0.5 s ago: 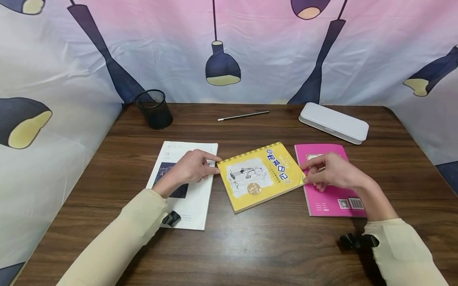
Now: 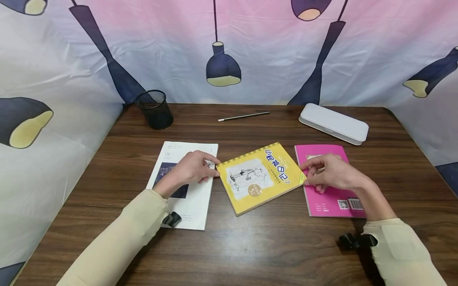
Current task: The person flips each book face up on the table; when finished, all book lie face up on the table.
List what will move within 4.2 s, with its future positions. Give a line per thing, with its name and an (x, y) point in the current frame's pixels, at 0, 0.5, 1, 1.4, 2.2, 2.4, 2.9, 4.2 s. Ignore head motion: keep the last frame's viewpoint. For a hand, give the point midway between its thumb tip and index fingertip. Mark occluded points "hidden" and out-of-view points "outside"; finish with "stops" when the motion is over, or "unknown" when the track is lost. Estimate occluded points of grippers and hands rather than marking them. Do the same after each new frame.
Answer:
yellow book: (260, 177) (259, 180) (257, 182) (256, 183) (255, 184) (254, 184) (255, 181) (256, 179)
left hand: (214, 171) (212, 181) (212, 187) (213, 192) (216, 197) (218, 197) (222, 198) unknown
right hand: (297, 178) (296, 175) (291, 169) (289, 165) (283, 160) (279, 159) (276, 159) (274, 158)

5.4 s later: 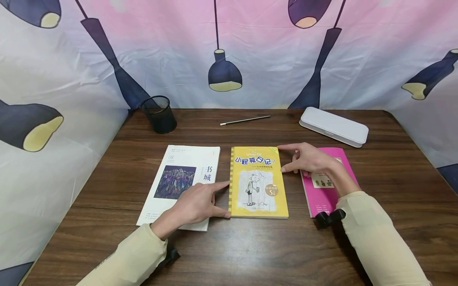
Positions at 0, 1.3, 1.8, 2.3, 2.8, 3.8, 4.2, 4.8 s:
pink book: (330, 181) (330, 181) (329, 180) (329, 181) (330, 183) (335, 183) (337, 185) (340, 186)
left hand: (225, 199) (311, 212) (310, 212) (306, 210) (302, 204) (300, 213) (302, 212) (306, 219)
right hand: (275, 159) (338, 152) (337, 152) (338, 153) (339, 155) (349, 152) (354, 153) (357, 157)

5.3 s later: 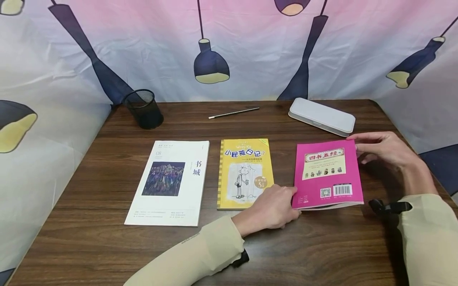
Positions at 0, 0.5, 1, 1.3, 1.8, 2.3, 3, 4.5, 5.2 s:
pink book: (327, 173) (324, 165) (321, 157) (320, 156) (316, 152) (313, 156) (308, 165) (306, 168) (306, 169)
left hand: (294, 205) (291, 196) (284, 189) (283, 187) (275, 169) (272, 167) (270, 176) (264, 177) (257, 155)
right hand: (346, 144) (348, 136) (349, 129) (350, 126) (345, 124) (338, 128) (325, 141) (319, 145) (329, 153)

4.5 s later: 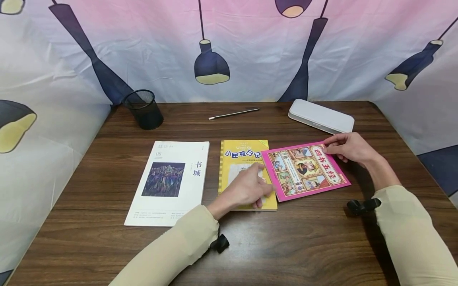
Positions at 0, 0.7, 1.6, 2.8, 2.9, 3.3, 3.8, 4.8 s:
pink book: (306, 169) (306, 169) (303, 170) (301, 174) (301, 174) (302, 177) (304, 179) (311, 176)
left hand: (264, 177) (257, 156) (260, 153) (258, 166) (259, 166) (263, 172) (269, 184) (282, 197)
right hand: (318, 146) (328, 154) (335, 173) (334, 171) (334, 169) (332, 164) (327, 158) (323, 149)

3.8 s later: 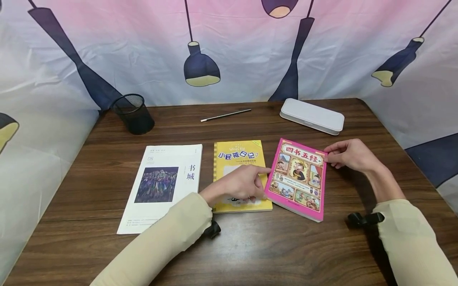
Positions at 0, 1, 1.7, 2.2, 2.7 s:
pink book: (298, 178) (304, 175) (306, 174) (307, 171) (308, 170)
left hand: (264, 184) (277, 197) (280, 196) (283, 198) (284, 199)
right hand: (319, 156) (315, 147) (316, 149) (314, 145) (315, 144)

